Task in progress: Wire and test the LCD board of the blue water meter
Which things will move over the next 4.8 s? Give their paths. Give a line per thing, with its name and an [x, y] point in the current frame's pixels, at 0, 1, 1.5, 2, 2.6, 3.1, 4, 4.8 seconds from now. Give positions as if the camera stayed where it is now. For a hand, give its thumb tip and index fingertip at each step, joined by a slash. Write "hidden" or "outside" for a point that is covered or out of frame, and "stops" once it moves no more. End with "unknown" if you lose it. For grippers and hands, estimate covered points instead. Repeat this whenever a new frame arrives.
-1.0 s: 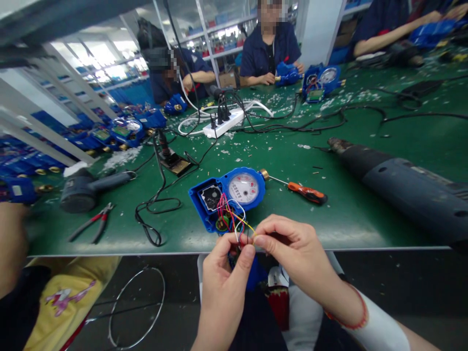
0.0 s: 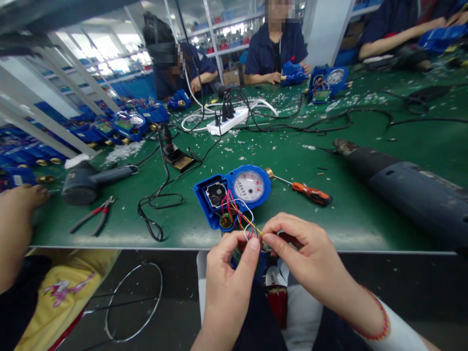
left hand: [257, 239]/[260, 247] [257, 229]/[257, 240] [255, 229]/[255, 240] [255, 230]/[256, 239] [248, 230]/[251, 238] [248, 231]/[250, 236] [261, 239]/[258, 248] [258, 241]/[256, 252]
right hand: [265, 234]/[265, 249] [263, 234]/[266, 247] [262, 235]/[263, 247] [266, 235]/[268, 249] [288, 217]/[287, 233] [263, 230]/[263, 245] [260, 237]/[261, 245] [251, 227]/[258, 235]

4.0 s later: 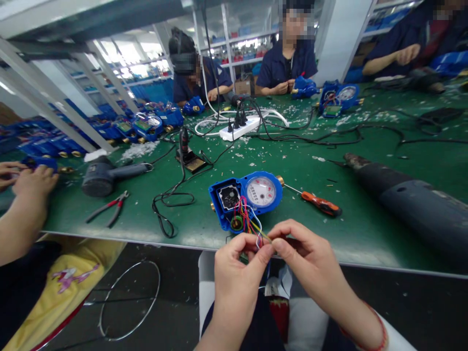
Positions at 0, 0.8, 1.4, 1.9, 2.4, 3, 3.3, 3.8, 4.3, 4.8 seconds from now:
green LCD board in blue cover: [260, 271] [262, 267] [257, 267] [261, 269] [261, 270] [258, 269] [256, 269] stops
left hand: [272, 243]/[269, 251] [269, 244]/[266, 255] [267, 247]/[263, 257] [266, 242]/[262, 253] [267, 243]/[261, 253] [264, 240]/[258, 250] [257, 237]/[257, 243] [266, 259]/[265, 254] [273, 262]/[263, 254] [275, 263]/[267, 256]
right hand: [272, 240]/[272, 249] [264, 229]/[269, 239] [279, 222]/[280, 239] [262, 239]/[262, 246] [270, 229]/[269, 242] [282, 217]/[285, 239] [262, 243]/[263, 256] [266, 233]/[269, 246] [284, 218]/[282, 232] [269, 245]/[273, 258]

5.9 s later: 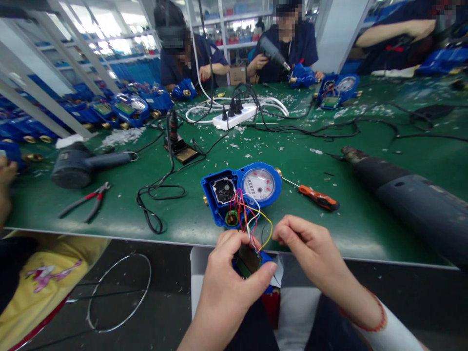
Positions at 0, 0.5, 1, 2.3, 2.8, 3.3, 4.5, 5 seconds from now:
green LCD board in blue cover: [249, 263] [251, 262] [252, 264] [253, 265] [253, 264] [259, 262] [278, 252] [285, 243]
left hand: [267, 262]/[259, 252] [266, 266]/[260, 253] [267, 266]/[260, 254] [250, 236]/[261, 239] [244, 226]/[249, 237] [237, 211]/[239, 219] [221, 217]/[223, 207] [232, 215]/[237, 218]
right hand: [275, 227]/[276, 239] [267, 221]/[271, 229] [265, 233]/[268, 242] [258, 243]/[256, 226] [260, 238]/[254, 222] [265, 230]/[257, 223] [269, 218]/[259, 221] [273, 210]/[263, 214]

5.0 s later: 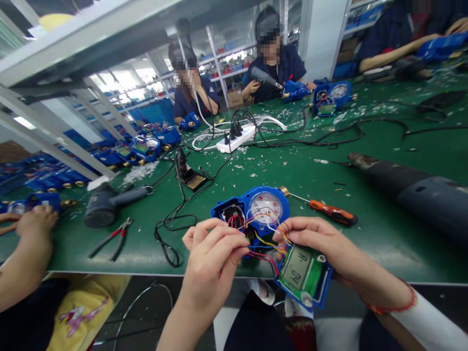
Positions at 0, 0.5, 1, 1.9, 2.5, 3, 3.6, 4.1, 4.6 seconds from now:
blue water meter with round dial: [249, 214] [249, 214] [249, 214] [239, 209] [182, 214] [168, 216] [161, 206] stops
green LCD board in blue cover: [302, 273] [303, 268] [295, 266] [275, 250] [210, 245] [188, 252] [167, 246] [161, 245] [164, 243]
bundle of colored wires: [263, 242] [264, 242] [262, 241] [249, 233] [191, 233] [171, 236] [155, 228] [150, 228] [149, 224]
left hand: [244, 245]/[249, 249] [247, 253]/[252, 258] [246, 252]/[251, 257] [233, 243]/[236, 246] [173, 240]/[184, 242] [151, 238]/[156, 243] [149, 228]/[149, 233] [146, 228]/[151, 225] [133, 226]/[140, 234]
right hand: [284, 237]/[275, 240] [284, 231]/[277, 235] [280, 236]/[275, 240] [263, 225]/[262, 230] [195, 225]/[201, 225] [174, 229]/[182, 229] [155, 226]/[164, 227] [152, 225]/[161, 225] [157, 230]/[165, 229]

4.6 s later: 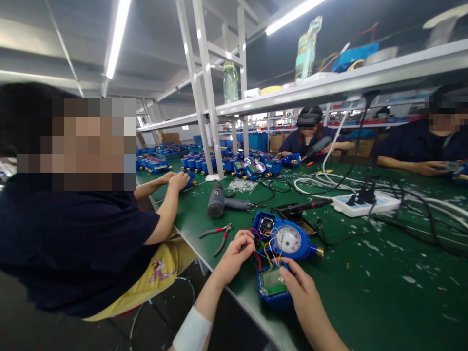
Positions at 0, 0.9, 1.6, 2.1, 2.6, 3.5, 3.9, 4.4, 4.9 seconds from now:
green LCD board in blue cover: [274, 285] [270, 276] [264, 276] [264, 277] [265, 278] [277, 282] [280, 283] [277, 283] [272, 284]
left hand: [256, 244]/[253, 254] [252, 245]/[252, 251] [250, 244]/[250, 249] [251, 243]/[250, 244] [250, 243]/[244, 240] [235, 242]/[236, 235] [252, 215]/[256, 214] [254, 219]/[257, 218] [255, 255]/[256, 257]
right hand: [278, 266]/[273, 264] [287, 269]/[294, 263] [283, 275]/[284, 263] [278, 277]/[278, 276] [275, 274]/[278, 277] [280, 265]/[281, 275] stops

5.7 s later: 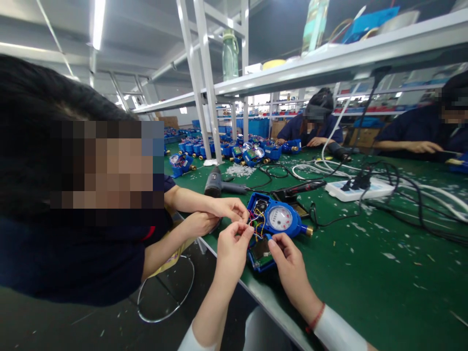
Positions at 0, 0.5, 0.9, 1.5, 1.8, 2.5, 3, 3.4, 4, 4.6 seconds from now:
green LCD board in blue cover: [261, 253] [262, 254] [263, 255] [280, 256] [274, 251] [262, 239] stops
left hand: [253, 226]/[251, 233] [257, 229]/[254, 235] [258, 231]/[255, 235] [267, 242]/[274, 247] [268, 244]/[276, 246] [261, 243]/[269, 248] [259, 242]/[267, 247] [261, 239]/[267, 241] stops
right hand: [269, 240]/[271, 248] [270, 239]/[272, 248] [269, 239]/[271, 248] [272, 244]/[273, 232] [274, 245]/[270, 229] [270, 233]/[269, 238] [269, 232]/[271, 240] [268, 228]/[272, 239] [271, 227]/[275, 236] [270, 231]/[272, 237]

